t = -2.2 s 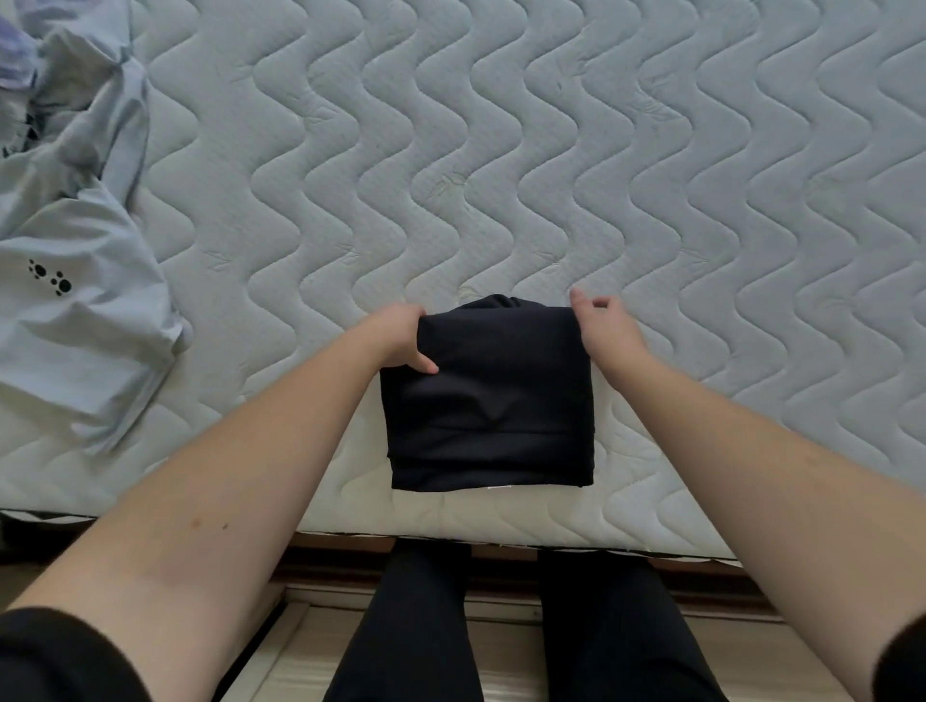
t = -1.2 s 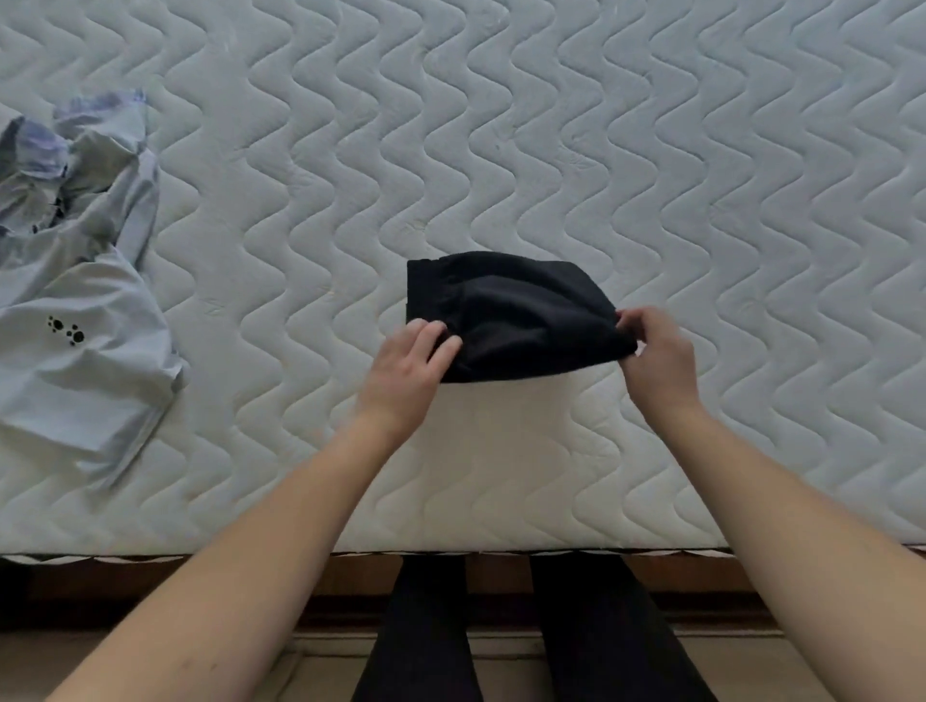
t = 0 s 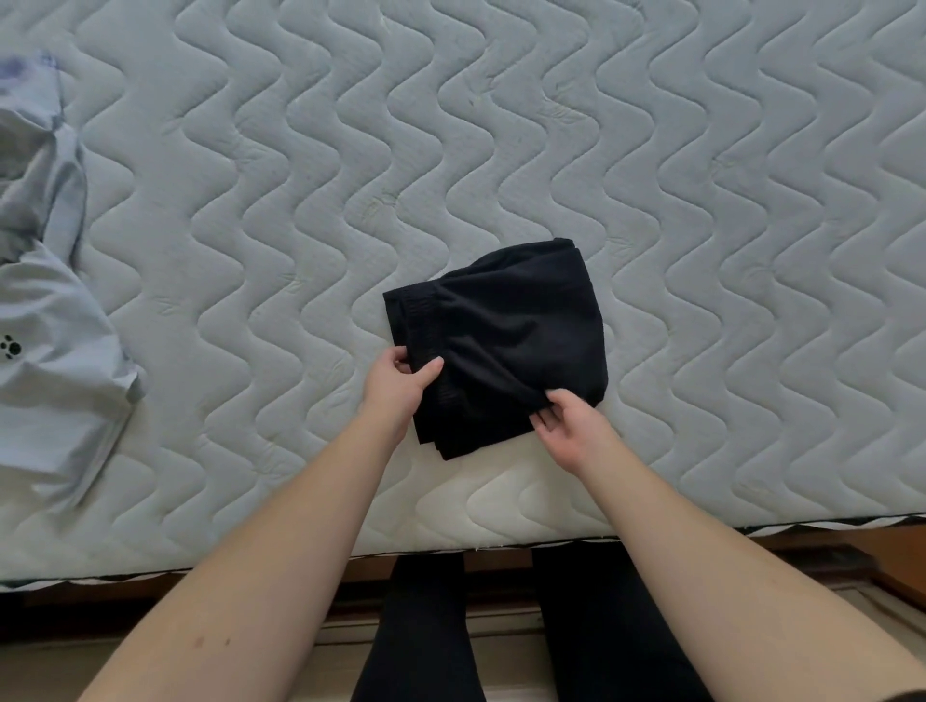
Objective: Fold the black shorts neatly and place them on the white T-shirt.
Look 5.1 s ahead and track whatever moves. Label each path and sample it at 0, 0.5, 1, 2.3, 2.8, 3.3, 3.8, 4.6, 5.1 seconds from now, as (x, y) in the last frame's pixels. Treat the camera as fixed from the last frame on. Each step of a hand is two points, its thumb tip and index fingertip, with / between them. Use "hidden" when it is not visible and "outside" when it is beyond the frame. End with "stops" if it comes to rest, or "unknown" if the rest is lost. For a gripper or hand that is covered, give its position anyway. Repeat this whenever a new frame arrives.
black shorts: (499, 344) (499, 347) (518, 361) outside outside outside outside outside outside
left hand: (439, 359)/(416, 350) (440, 348)/(382, 338) (455, 366)/(433, 348) outside unknown
right hand: (542, 391)/(544, 379) (596, 328)/(611, 321) (576, 338)/(589, 304) outside outside outside outside outside unknown

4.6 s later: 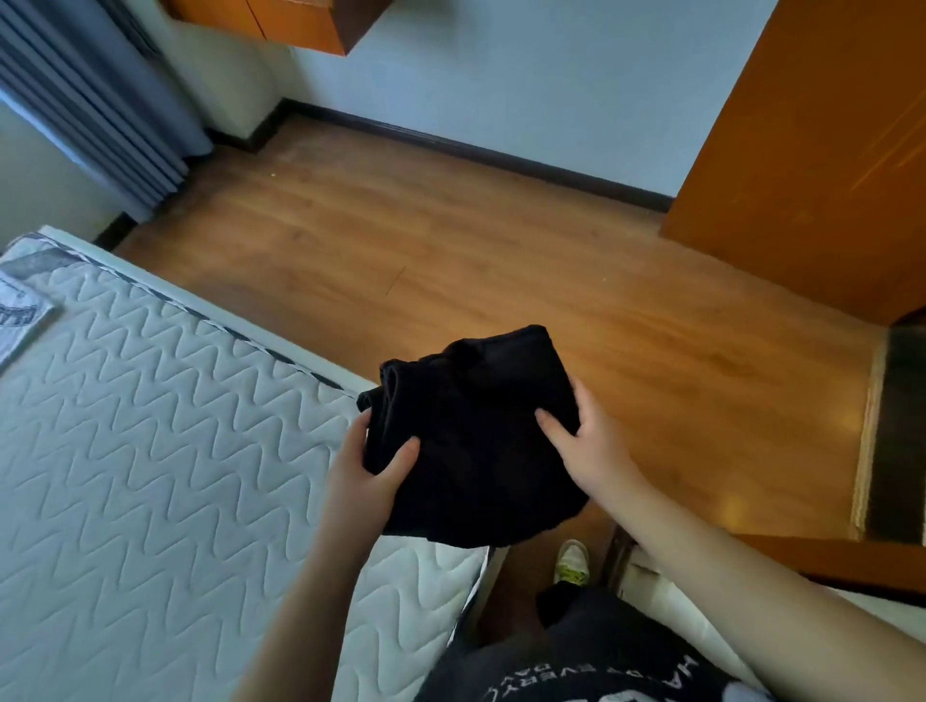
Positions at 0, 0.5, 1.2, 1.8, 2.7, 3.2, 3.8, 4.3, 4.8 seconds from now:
black shorts: (475, 440) (411, 383) (491, 244) (536, 160) (302, 137) (225, 64) (35, 68) outside outside
left hand: (416, 439)/(399, 410) (349, 398)/(329, 378) (427, 254)/(406, 241) (490, 174)/(465, 173) (259, 150)/(240, 168) (177, 77)/(157, 82) outside outside outside
right hand: (532, 404)/(544, 362) (457, 340)/(457, 295) (540, 211)/(545, 175) (560, 136)/(552, 98) (317, 100)/(305, 77) (242, 33)/(232, 15) (46, 42)/(18, 18) outside outside

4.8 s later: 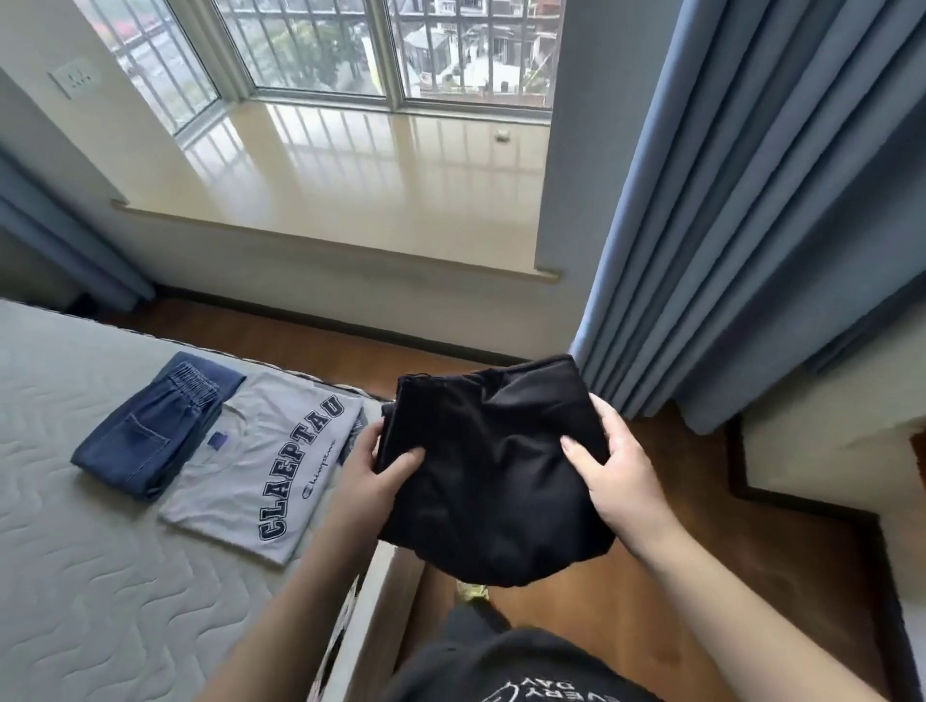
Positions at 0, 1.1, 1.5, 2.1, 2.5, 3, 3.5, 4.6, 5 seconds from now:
black shorts: (493, 469) (382, 219) (348, 194) (245, 212) (204, 218) (156, 238) (129, 316) (151, 413) (152, 416)
left hand: (424, 453)/(415, 426) (326, 237)/(312, 222) (297, 220)/(281, 210) (203, 252)/(173, 235) (168, 257)/(128, 247) (135, 255)/(98, 270) (81, 351)/(60, 361) (119, 437)/(96, 463) (102, 447)/(95, 457)
right hand: (561, 438)/(574, 394) (423, 177)/(417, 161) (378, 153)/(375, 146) (262, 170)/(252, 156) (213, 175)/(205, 170) (159, 211)/(142, 204) (143, 281)/(138, 275) (156, 377)/(167, 369) (162, 377)/(173, 371)

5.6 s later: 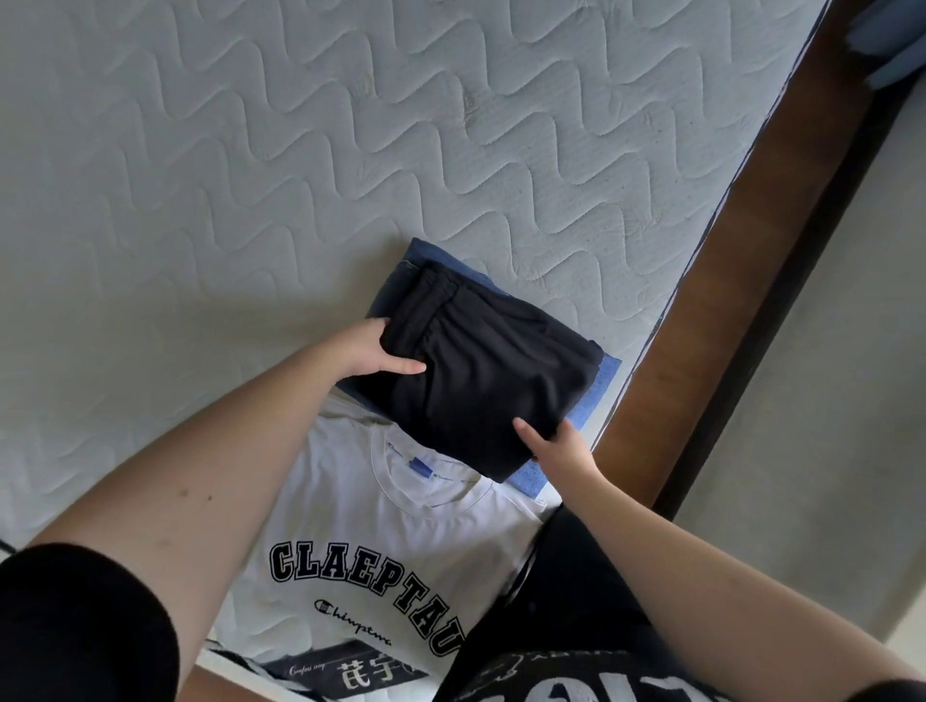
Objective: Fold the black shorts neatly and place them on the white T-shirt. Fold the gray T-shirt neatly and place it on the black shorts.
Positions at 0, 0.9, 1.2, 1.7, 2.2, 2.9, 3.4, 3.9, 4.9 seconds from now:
left hand: (429, 367)/(411, 332) (453, 406)/(479, 340) (427, 380)/(439, 330) (425, 467)/(421, 417) (361, 700)/(362, 649) outside outside outside outside
right hand: (514, 419)/(532, 420) (505, 388)/(518, 330) (516, 425)/(525, 371) (531, 476)/(533, 431) (496, 700)/(495, 619) outside outside outside outside

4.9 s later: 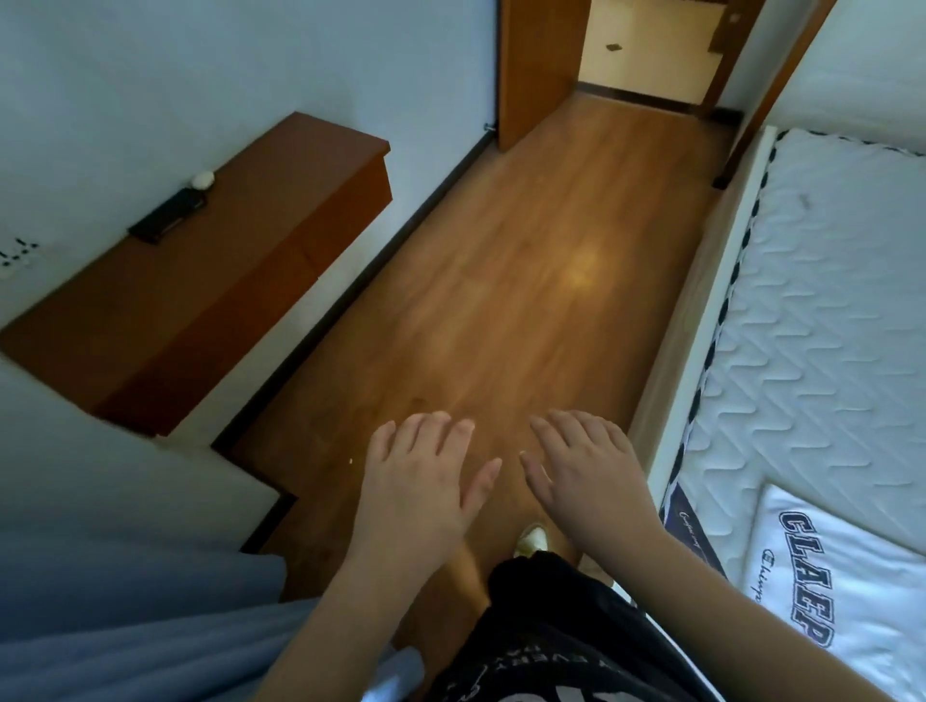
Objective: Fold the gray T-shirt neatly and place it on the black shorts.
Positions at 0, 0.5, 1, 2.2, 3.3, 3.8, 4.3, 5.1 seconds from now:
left hand: (490, 458)/(463, 429) (495, 278)/(480, 259) (481, 173)/(477, 166) (570, 20)/(576, 17) outside outside outside outside
right hand: (528, 454)/(543, 436) (551, 281)/(561, 286) (529, 187)/(546, 179) (606, 28)/(617, 30) outside outside outside outside

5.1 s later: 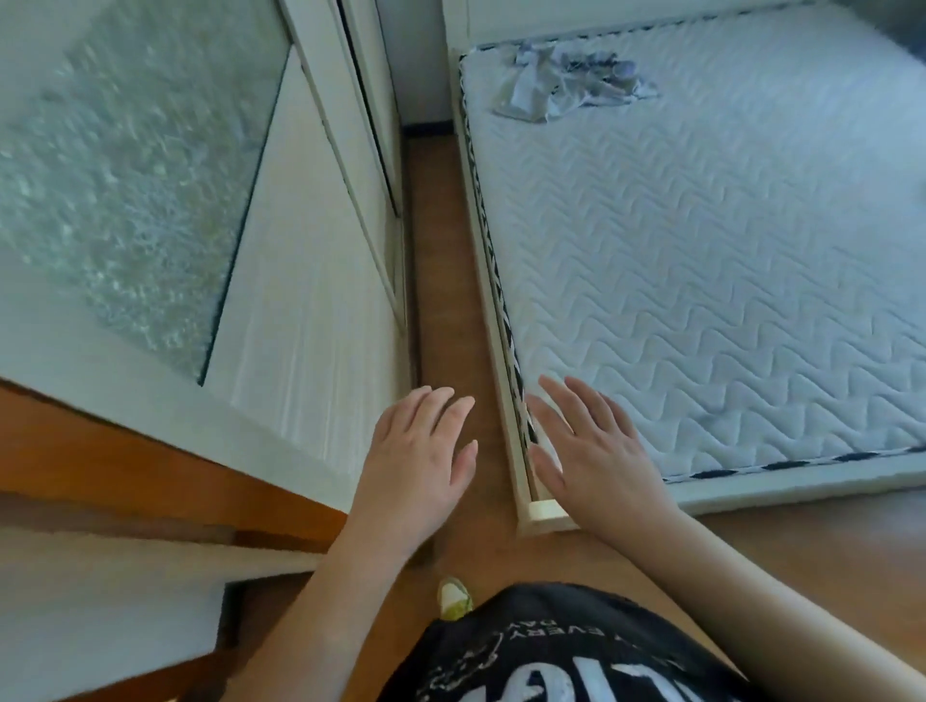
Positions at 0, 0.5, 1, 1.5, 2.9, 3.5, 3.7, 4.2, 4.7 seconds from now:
left hand: (473, 443)/(462, 403) (541, 328)/(537, 305) (614, 244)/(619, 224) (610, 189)/(629, 178) (520, 34)/(520, 39) (506, 8)/(515, 4) (510, 2)/outside outside (491, 10)/(499, 3)
right hand: (533, 442)/(534, 402) (583, 357)/(591, 330) (662, 289)/(675, 265) (639, 226)/(659, 222) (556, 68)/(569, 55) (520, 24)/(534, 16) (526, 15)/(543, 9) (527, 3)/outside (516, 19)/(527, 10)

